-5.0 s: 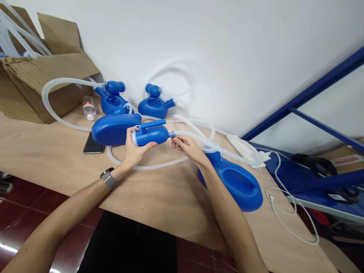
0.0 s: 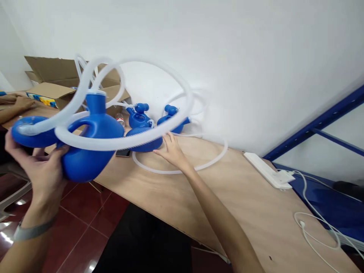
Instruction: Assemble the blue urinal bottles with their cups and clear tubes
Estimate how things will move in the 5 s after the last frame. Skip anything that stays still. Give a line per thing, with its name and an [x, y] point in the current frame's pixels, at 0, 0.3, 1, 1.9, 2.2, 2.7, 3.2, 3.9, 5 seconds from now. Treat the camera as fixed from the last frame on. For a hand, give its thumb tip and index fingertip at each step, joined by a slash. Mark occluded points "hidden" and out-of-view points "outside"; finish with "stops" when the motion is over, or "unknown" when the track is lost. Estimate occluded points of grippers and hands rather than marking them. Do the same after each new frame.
blue urinal cup with handle: hidden [8, 139] [145, 121] [157, 119] stops
blue urinal bottle: hidden [68, 152] [158, 141] [170, 131] stops
clear corrugated tube: hidden [145, 114] [202, 133] [214, 118] stops
blue urinal bottle: [144, 140] [140, 140] [196, 157] [211, 167] [213, 168] [215, 162] [219, 153] stops
blue urinal cup with handle: hidden hidden [207, 136] [210, 137] [206, 138] [205, 140] [214, 140] [208, 139] [209, 152]
clear corrugated tube: [199, 168] [199, 168] [280, 226] [216, 200] [212, 202] [204, 216] [209, 206] [206, 220] [211, 229]
translucent round cup lid: hidden hidden hidden hidden hidden hidden [204, 132] [186, 125] [185, 149]
white plastic ring: hidden hidden hidden hidden hidden hidden hidden [200, 129] [198, 141]
right hand: [153, 150]/[158, 131] [143, 147]/[144, 128] [201, 168]/[201, 155] [217, 164]/[217, 164] [220, 166]/[220, 166] [229, 155]/[231, 150] [202, 150]/[211, 130] [199, 147]/[207, 135] [210, 160]/[207, 143]

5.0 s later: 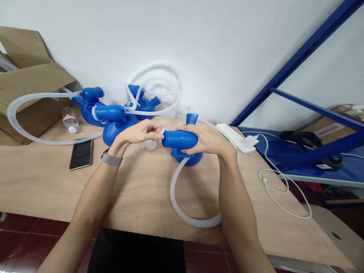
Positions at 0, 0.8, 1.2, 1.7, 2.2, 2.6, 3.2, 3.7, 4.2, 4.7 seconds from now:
blue urinal bottle: [189, 156] [189, 156] [189, 156] [189, 156] [189, 156] [189, 156] [189, 156] [186, 145] [193, 151] [208, 172]
blue urinal cup with handle: [180, 140] [169, 120] [154, 108] [151, 104] [155, 107] [157, 119] [145, 133] [134, 148] [132, 151] [132, 151]
clear corrugated tube: [193, 222] [184, 220] [180, 216] [181, 217] [184, 219] [198, 217] [200, 210] [198, 217] [218, 237] [229, 254]
white plastic ring: [162, 134] [142, 144] stops
left hand: [168, 138]/[154, 139] [171, 124]/[166, 107] [155, 102]/[141, 110] [152, 96]/[134, 109] [158, 107]/[143, 96] [166, 112]/[153, 108] [154, 123]/[144, 122] [145, 140]/[140, 134] [163, 136]/[163, 128] [179, 130]/[179, 132]
right hand: [182, 149]/[177, 130] [177, 124]/[175, 116] [168, 130]/[170, 117] [173, 123]/[173, 113] [178, 123]/[171, 117] [174, 127]/[172, 126] [200, 114]/[203, 121] [187, 123]/[193, 117] [187, 139]/[177, 130] [193, 157]/[181, 156]

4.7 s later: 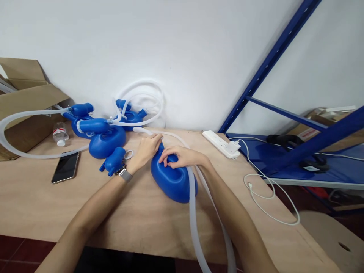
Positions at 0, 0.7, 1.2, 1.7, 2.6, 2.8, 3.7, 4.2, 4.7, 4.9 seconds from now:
blue urinal bottle: [173, 177] [180, 173] [173, 151] [173, 150] [177, 152] [178, 151] stops
clear corrugated tube: [206, 267] [233, 263] [223, 218] [244, 222] stops
white plastic ring: hidden [159, 143] [158, 140] [160, 144] [159, 144] [160, 143] [159, 144] [153, 134] [116, 150] hidden
left hand: [160, 140]/[161, 141] [149, 147]/[143, 131] [145, 156]/[154, 137] [160, 148]/[156, 150] [161, 149]/[154, 149] [162, 147]/[156, 148] [162, 150]/[156, 148] [157, 144]/[150, 144] [120, 153]/[116, 154] [122, 156]/[116, 159]
right hand: [171, 165]/[159, 164] [181, 169]/[167, 150] [180, 144]/[168, 140] [158, 151]/[159, 141] [156, 150]/[159, 144] [156, 150]/[159, 144] [156, 150]/[160, 143] [157, 151]/[161, 142] [156, 150]/[161, 133] [138, 169]/[137, 159]

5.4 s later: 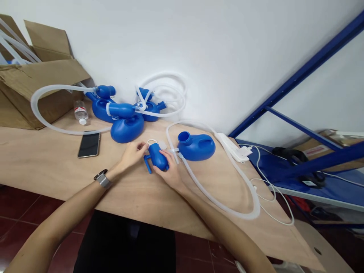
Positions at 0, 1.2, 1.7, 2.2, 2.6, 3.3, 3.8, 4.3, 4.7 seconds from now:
blue urinal cup with handle: [158, 157] [165, 166] [156, 158] stops
white plastic ring: [152, 142] [152, 142] [152, 142] [154, 137] [156, 132] [186, 133] [187, 134] [192, 134] [184, 135]
white plastic ring: hidden [152, 156] [143, 153] stops
left hand: [150, 145]/[148, 150] [157, 157]/[161, 151] [150, 144]/[151, 144] unknown
right hand: [153, 165]/[158, 150] [165, 169]/[162, 158] [189, 153]/[189, 145] [188, 148]/[197, 141] [185, 149]/[196, 145] [189, 149]/[202, 138] stops

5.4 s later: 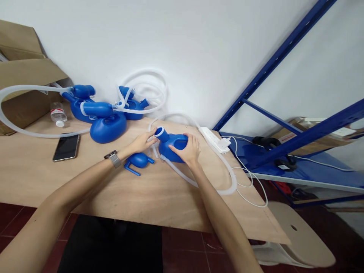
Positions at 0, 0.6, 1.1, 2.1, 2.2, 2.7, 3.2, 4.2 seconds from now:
blue urinal cup with handle: [139, 160] [139, 160] [141, 162] [155, 154] [153, 156] [155, 160] [156, 159] [148, 153]
translucent round cup lid: [145, 141] [145, 141] [143, 142] [137, 144] [142, 146] [145, 151] [149, 150] [138, 150]
white plastic ring: [124, 151] [124, 151] [129, 156] [146, 146] [145, 149] hidden hidden hidden
left hand: [158, 139]/[159, 129] [147, 139]/[149, 131] [134, 164]/[138, 148] [138, 140]/[141, 134] [141, 146]/[147, 140] [146, 158]/[152, 140] [148, 152]/[153, 143] [143, 161]/[144, 160]
right hand: [170, 144]/[184, 134] [172, 143]/[184, 133] [147, 158]/[145, 151] [149, 159]/[156, 147] [146, 163]/[152, 149] [147, 164]/[150, 150] [155, 156]/[155, 147] [148, 163]/[151, 161]

